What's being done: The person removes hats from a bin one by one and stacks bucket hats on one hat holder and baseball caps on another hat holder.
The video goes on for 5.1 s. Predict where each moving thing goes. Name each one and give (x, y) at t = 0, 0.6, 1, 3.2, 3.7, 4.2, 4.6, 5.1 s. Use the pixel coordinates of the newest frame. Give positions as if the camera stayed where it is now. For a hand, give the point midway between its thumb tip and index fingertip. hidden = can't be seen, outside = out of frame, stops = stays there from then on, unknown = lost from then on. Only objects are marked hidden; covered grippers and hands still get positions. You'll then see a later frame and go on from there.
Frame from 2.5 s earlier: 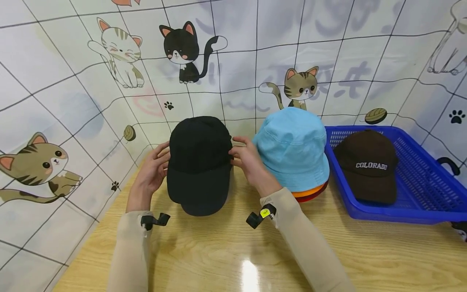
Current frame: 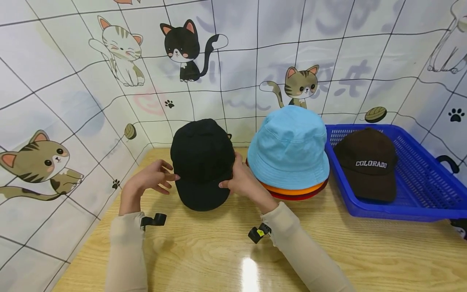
brown COLORADO baseball cap: (368, 161) (368, 161) (368, 161) hidden (375, 170) (379, 161) (382, 152) (386, 135)
left hand: (179, 174) (201, 192) (244, 203) (368, 200) (369, 199) (368, 198) (368, 198) (362, 199)
right hand: (230, 167) (230, 160) (276, 152) unknown

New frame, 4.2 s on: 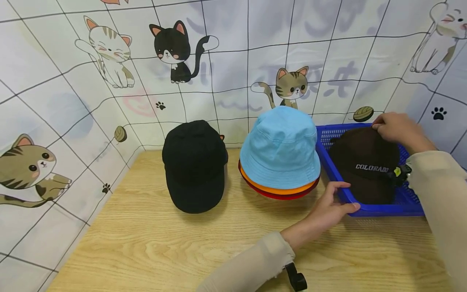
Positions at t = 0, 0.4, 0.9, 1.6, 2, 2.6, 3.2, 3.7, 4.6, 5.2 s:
brown COLORADO baseball cap: (367, 159) (370, 151) (373, 134) (367, 121) (327, 147) (263, 161) (218, 168) (205, 166) (191, 164) (189, 159)
left hand: (357, 195) (357, 195) (352, 196) (316, 194) (282, 162) (231, 155) (188, 133) (174, 129) (164, 133) (164, 130)

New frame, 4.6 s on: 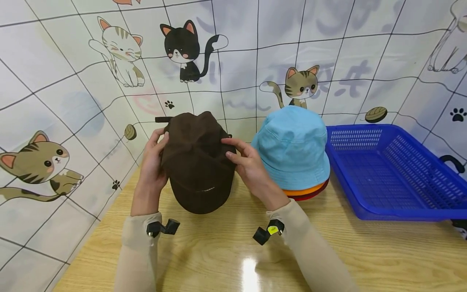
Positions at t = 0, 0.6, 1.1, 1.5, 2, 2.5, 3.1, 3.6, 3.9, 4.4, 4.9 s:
brown COLORADO baseball cap: (199, 163) (198, 158) (198, 154) (199, 153) stops
left hand: (173, 132) (173, 129) (173, 126) (177, 130) (175, 137) (178, 129) (182, 134) (181, 139) (177, 134) (184, 128) (180, 137)
right hand: (227, 147) (225, 134) (224, 130) (226, 131) (230, 132) (230, 125) (230, 130) (229, 132) (228, 123) (227, 125) (228, 131)

